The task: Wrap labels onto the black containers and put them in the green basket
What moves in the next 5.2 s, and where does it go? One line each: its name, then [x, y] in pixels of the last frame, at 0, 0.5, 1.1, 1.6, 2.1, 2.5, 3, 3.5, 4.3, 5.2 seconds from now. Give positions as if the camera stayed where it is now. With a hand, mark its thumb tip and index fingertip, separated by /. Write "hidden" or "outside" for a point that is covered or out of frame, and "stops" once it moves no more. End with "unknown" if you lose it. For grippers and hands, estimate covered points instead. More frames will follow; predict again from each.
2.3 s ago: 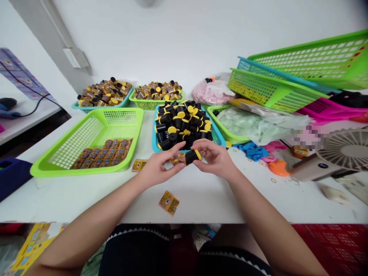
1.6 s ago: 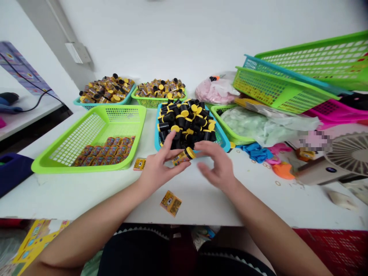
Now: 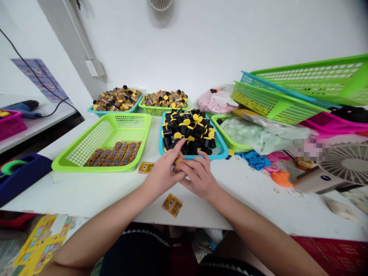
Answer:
black container with yellow lid: [179, 165] [98, 129] hidden hidden hidden hidden hidden hidden hidden hidden
black container with yellow lid: hidden hidden [207, 142] [212, 143] [210, 145] [201, 148] [197, 154] [190, 163] [183, 160] [184, 162]
stack of yellow labels: [172, 205] [172, 205] [172, 205] [173, 215] [173, 180] stops
yellow printed label: hidden hidden hidden hidden hidden [190, 161] [187, 160] [185, 164] stops
left hand: [185, 169]/[185, 141] [113, 134]/[108, 134] [120, 138]/[117, 135] [170, 244]/[178, 223] [163, 185]/[176, 177] [192, 159]/[193, 157] [185, 159]/[188, 151] [191, 171]/[188, 145] [190, 166]/[166, 137] [192, 167]/[190, 154]
right hand: [178, 174]/[174, 166] [203, 146]/[204, 137] [202, 144]/[205, 141] [204, 144]/[210, 141] [206, 145]/[211, 145] [202, 151]/[204, 142] [204, 148]/[197, 145] [195, 170]/[192, 154] [184, 175]/[185, 158] [186, 173]/[188, 159]

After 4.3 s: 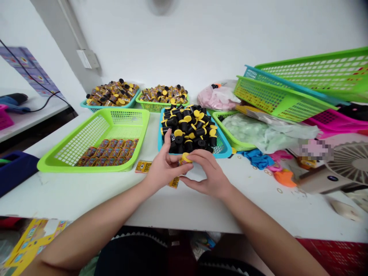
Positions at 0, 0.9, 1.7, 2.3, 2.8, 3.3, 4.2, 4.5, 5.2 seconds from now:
black container with yellow lid: [184, 159] [185, 161] [98, 135] hidden hidden hidden hidden hidden hidden
black container with yellow lid: hidden hidden [213, 137] [218, 136] [218, 137] [220, 137] [199, 158] [191, 165] [184, 162]
stack of yellow labels: [174, 182] [174, 182] [174, 182] [174, 182] [172, 208] [175, 183] stops
yellow printed label: [182, 162] [183, 163] [98, 136] hidden hidden hidden hidden hidden hidden
yellow printed label: hidden hidden hidden hidden hidden hidden [194, 161] [187, 168] [184, 163]
left hand: [193, 166]/[165, 134] [194, 168]/[192, 152] [104, 133]/[101, 131] [121, 132]/[126, 124] [165, 231]/[173, 212] [168, 187]/[177, 187] [193, 164]/[195, 168] [193, 174]/[188, 142] [193, 166]/[170, 132]
right hand: [185, 176]/[187, 157] [187, 173]/[190, 158] [208, 137]/[208, 137] [215, 136]/[218, 128] [216, 137]/[218, 129] [218, 137]/[221, 129] [205, 162]/[200, 151] [195, 171]/[193, 153] [187, 170]/[183, 156]

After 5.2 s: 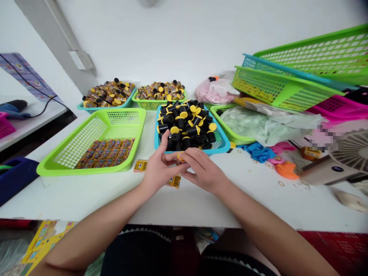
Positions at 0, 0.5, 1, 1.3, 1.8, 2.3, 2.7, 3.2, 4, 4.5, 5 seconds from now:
black container with yellow lid: [181, 159] [136, 133] [132, 135] stops
black container with yellow lid: hidden hidden hidden hidden [206, 138] [216, 133] [215, 131] [198, 149] [190, 156] [185, 162] [180, 158]
yellow printed label: [179, 161] [133, 134] stops
yellow printed label: hidden hidden hidden hidden [170, 203] [174, 183] [181, 171] [186, 159] [183, 159] [181, 165] [178, 161]
left hand: [189, 164]/[164, 131] [149, 137]/[146, 131] [139, 134]/[137, 132] [141, 127]/[140, 118] [173, 230]/[179, 209] [168, 190]/[179, 184] [184, 172]/[185, 171] [183, 156]/[184, 166] [188, 167]/[189, 157] [188, 171]/[192, 160] [188, 166]/[171, 134]
right hand: [183, 168]/[177, 155] [207, 137]/[209, 126] [204, 142]/[201, 138] [207, 140]/[206, 136] [205, 139]/[203, 137] [215, 133]/[213, 128] [217, 133]/[215, 124] [206, 138]/[194, 142] [190, 160]/[189, 150] [188, 165]/[187, 156] [183, 170]/[183, 155]

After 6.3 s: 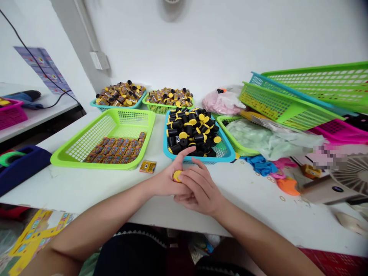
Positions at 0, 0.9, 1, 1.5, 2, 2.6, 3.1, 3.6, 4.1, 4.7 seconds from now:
black container with yellow lid: [178, 177] [182, 174] [179, 170] [128, 132] hidden hidden hidden hidden hidden hidden
black container with yellow lid: hidden hidden hidden hidden [221, 141] [217, 142] [212, 146] [204, 159] [194, 167] [190, 165]
yellow printed label: hidden hidden hidden hidden hidden [174, 207] [197, 162] [192, 168] [188, 170] [188, 169]
left hand: [193, 192]/[194, 151] [193, 184]/[184, 167] [185, 178]/[178, 163] [137, 129]/[132, 128] unknown
right hand: [179, 190]/[176, 178] [179, 188]/[184, 169] [177, 185]/[183, 162] [180, 135]/[180, 128] [215, 145]/[222, 135] [214, 147]/[219, 138] [215, 148]/[215, 139] [209, 156]/[202, 154] [200, 174]/[197, 156] [186, 185]/[189, 155]

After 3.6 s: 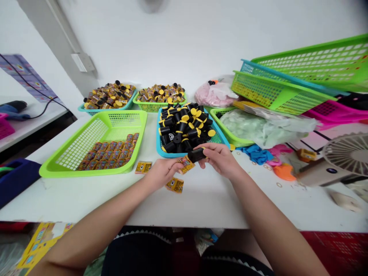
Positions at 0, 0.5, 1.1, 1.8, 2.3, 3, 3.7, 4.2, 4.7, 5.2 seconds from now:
black container with yellow lid: [197, 155] [188, 164] [183, 162] [180, 161] [176, 172] [176, 174] [141, 159] [118, 134] hidden hidden
yellow printed label: [186, 165] [182, 167] [182, 167] [178, 165] [173, 176] [153, 168] [134, 161] hidden hidden hidden
left hand: [183, 163]/[186, 166] [188, 172]/[183, 142] [186, 166]/[162, 134] [189, 170]/[159, 135] [190, 181]/[175, 144] [188, 182]/[170, 139] [153, 165]/[147, 153] [128, 131]/[125, 131] [174, 194]/[179, 178] [173, 204]/[186, 196]
right hand: [202, 151]/[195, 150] [194, 171]/[190, 152] [180, 183]/[180, 152] [183, 172]/[182, 155] [176, 188]/[175, 168] [179, 188]/[173, 175] [185, 149]/[184, 135] [194, 136]/[198, 129] [199, 145]/[199, 136] [200, 145]/[199, 136]

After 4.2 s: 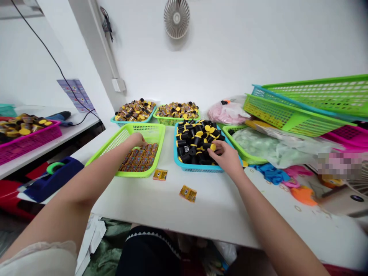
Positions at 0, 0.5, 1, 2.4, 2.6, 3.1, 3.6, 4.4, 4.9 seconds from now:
black container with yellow lid: [211, 148] [212, 152] [212, 153] [203, 173] [200, 168] [199, 167] [198, 168] [183, 160] [142, 137]
yellow printed label: hidden hidden [199, 199] [197, 176] [196, 169] [197, 168] [196, 169] [181, 162] hidden
left hand: [150, 141]/[146, 140] [188, 202]/[193, 188] [191, 208]/[202, 203] [207, 180]/[197, 155] [205, 175]/[189, 148] [207, 175]/[185, 144] [206, 177]/[188, 144] [188, 165]/[184, 159] [148, 136]/[144, 136]
right hand: [209, 150]/[212, 144] [213, 158]/[214, 150] [215, 159]/[214, 150] [202, 172]/[211, 174] [210, 172]/[210, 166] [200, 177]/[201, 166] [200, 178]/[204, 165] [208, 164]/[212, 148] [213, 152]/[214, 149]

